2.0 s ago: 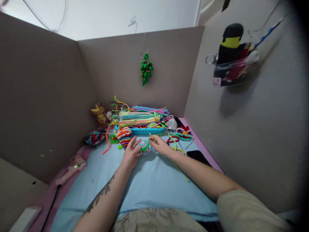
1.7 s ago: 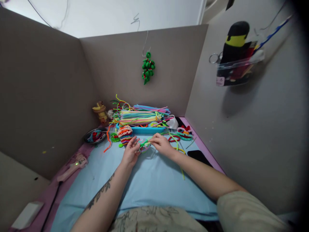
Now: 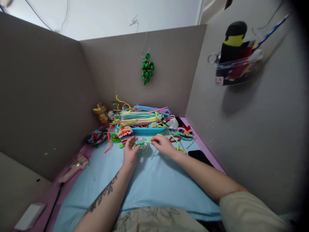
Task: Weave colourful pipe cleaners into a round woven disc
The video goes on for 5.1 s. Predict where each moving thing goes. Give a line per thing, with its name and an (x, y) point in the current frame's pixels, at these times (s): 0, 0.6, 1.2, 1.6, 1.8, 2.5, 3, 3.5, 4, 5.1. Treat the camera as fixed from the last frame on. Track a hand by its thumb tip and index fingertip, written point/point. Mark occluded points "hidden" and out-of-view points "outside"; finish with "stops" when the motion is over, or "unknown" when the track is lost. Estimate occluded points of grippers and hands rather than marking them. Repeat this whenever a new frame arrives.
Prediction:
round woven pipe cleaner disc: (142, 145) (141, 144) (142, 145) (143, 143) (142, 142) (143, 142) (143, 143) (145, 139) (144, 142) (143, 143)
light yellow-green pipe cleaner: (168, 139) (174, 169) (176, 173) (172, 171) (162, 178) (154, 182) (153, 183) (155, 184) (155, 183) (170, 164)
left hand: (140, 145)/(135, 137) (143, 146)/(137, 139) (144, 147)/(139, 139) (145, 147)/(139, 139) (142, 145)/(135, 138) (143, 146)/(136, 138) (145, 147)/(141, 139) (145, 147)/(137, 136) (146, 148)/(141, 141) (146, 147)/(142, 143)
right hand: (153, 142)/(151, 143) (153, 145)/(152, 147) (152, 147)/(151, 149) (148, 143)/(148, 149) (146, 146)/(147, 149) (146, 145)/(146, 147) (146, 144)/(148, 147) (151, 145)/(150, 144) (151, 146)/(148, 145) (150, 140)/(151, 142)

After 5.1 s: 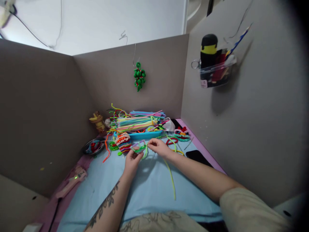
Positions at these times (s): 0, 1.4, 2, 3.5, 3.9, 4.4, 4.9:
light yellow-green pipe cleaner: (168, 168) (174, 175) (177, 178) (176, 177) (177, 177) (176, 177) (176, 180)
right hand: (147, 145)/(149, 147) (148, 150)/(147, 150) (148, 153)/(145, 154) (150, 153)/(146, 152) (149, 153)/(146, 152) (149, 153)/(147, 152) (145, 155)/(145, 155)

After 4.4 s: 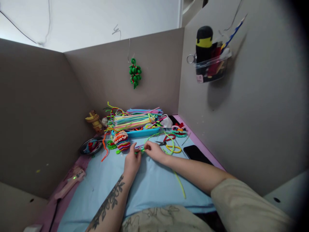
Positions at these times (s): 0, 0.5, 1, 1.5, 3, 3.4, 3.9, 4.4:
light yellow-green pipe cleaner: (174, 173) (175, 175) (171, 170) (163, 178) (161, 175) (125, 174) (125, 160) (125, 134)
left hand: (140, 152)/(137, 144) (139, 152)/(135, 147) (141, 150)/(134, 148) (142, 151)/(136, 150) (141, 150)/(132, 142) (142, 150)/(134, 142) (141, 149)/(138, 142) (138, 148)/(135, 143)
right hand: (148, 150)/(145, 150) (144, 153)/(143, 153) (144, 148)/(143, 146) (143, 149)/(143, 149) (143, 147)/(145, 147) (144, 144)/(145, 146) stops

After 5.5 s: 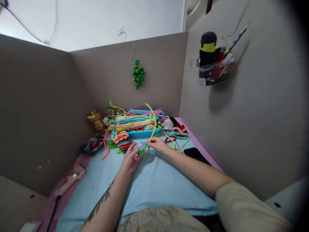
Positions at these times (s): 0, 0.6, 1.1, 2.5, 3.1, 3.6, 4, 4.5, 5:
light yellow-green pipe cleaner: (154, 123) (156, 127) (155, 131) (160, 135) (159, 133) (163, 133) (159, 135) (160, 136) (157, 134)
left hand: (139, 148)/(137, 143) (141, 149)/(137, 145) (141, 149)/(138, 143) (140, 148)/(133, 146) (140, 148)/(132, 148) (138, 148)/(132, 148) (139, 148)/(133, 150) stops
right hand: (147, 144)/(146, 144) (148, 140)/(149, 145) (144, 146)/(145, 148) (144, 149)/(147, 151) (144, 147)/(146, 145) (144, 146)/(146, 147) (143, 147)/(146, 149) (144, 145)/(148, 147) (145, 146)/(146, 145)

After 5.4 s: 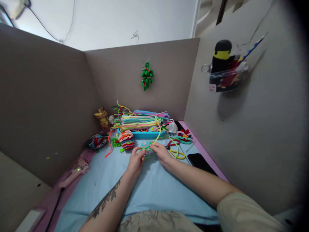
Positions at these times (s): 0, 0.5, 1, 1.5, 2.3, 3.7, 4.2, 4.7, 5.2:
light yellow-green pipe cleaner: (159, 133) (159, 130) (151, 131) (147, 133) (159, 130) (156, 137) (154, 138) (157, 144) (155, 153)
left hand: (145, 149)/(141, 149) (143, 148)/(139, 147) (149, 155)/(146, 144) (148, 158)/(145, 149) (147, 150)/(145, 145) (138, 146)/(136, 142) (140, 148)/(139, 143) (143, 148)/(142, 144) (143, 149)/(141, 144)
right hand: (150, 145)/(150, 148) (153, 142)/(152, 142) (152, 145)/(150, 145) (151, 149)/(149, 150) (152, 142)/(151, 144) (163, 132)/(161, 131) (157, 137)/(160, 137) (154, 141)/(156, 142) (149, 150)/(149, 148)

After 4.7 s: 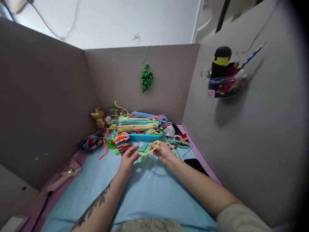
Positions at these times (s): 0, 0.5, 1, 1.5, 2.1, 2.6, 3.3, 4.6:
light yellow-green pipe cleaner: (154, 148) (151, 157) (143, 145) (134, 166) (137, 166) (151, 170) (155, 165) (158, 166)
right hand: (151, 144)/(152, 146) (145, 153)/(145, 152) (142, 161)/(139, 157) (136, 189)/(135, 190) (146, 153)/(145, 150) (147, 151)/(146, 151) (147, 149)/(147, 148) (146, 150)/(146, 148)

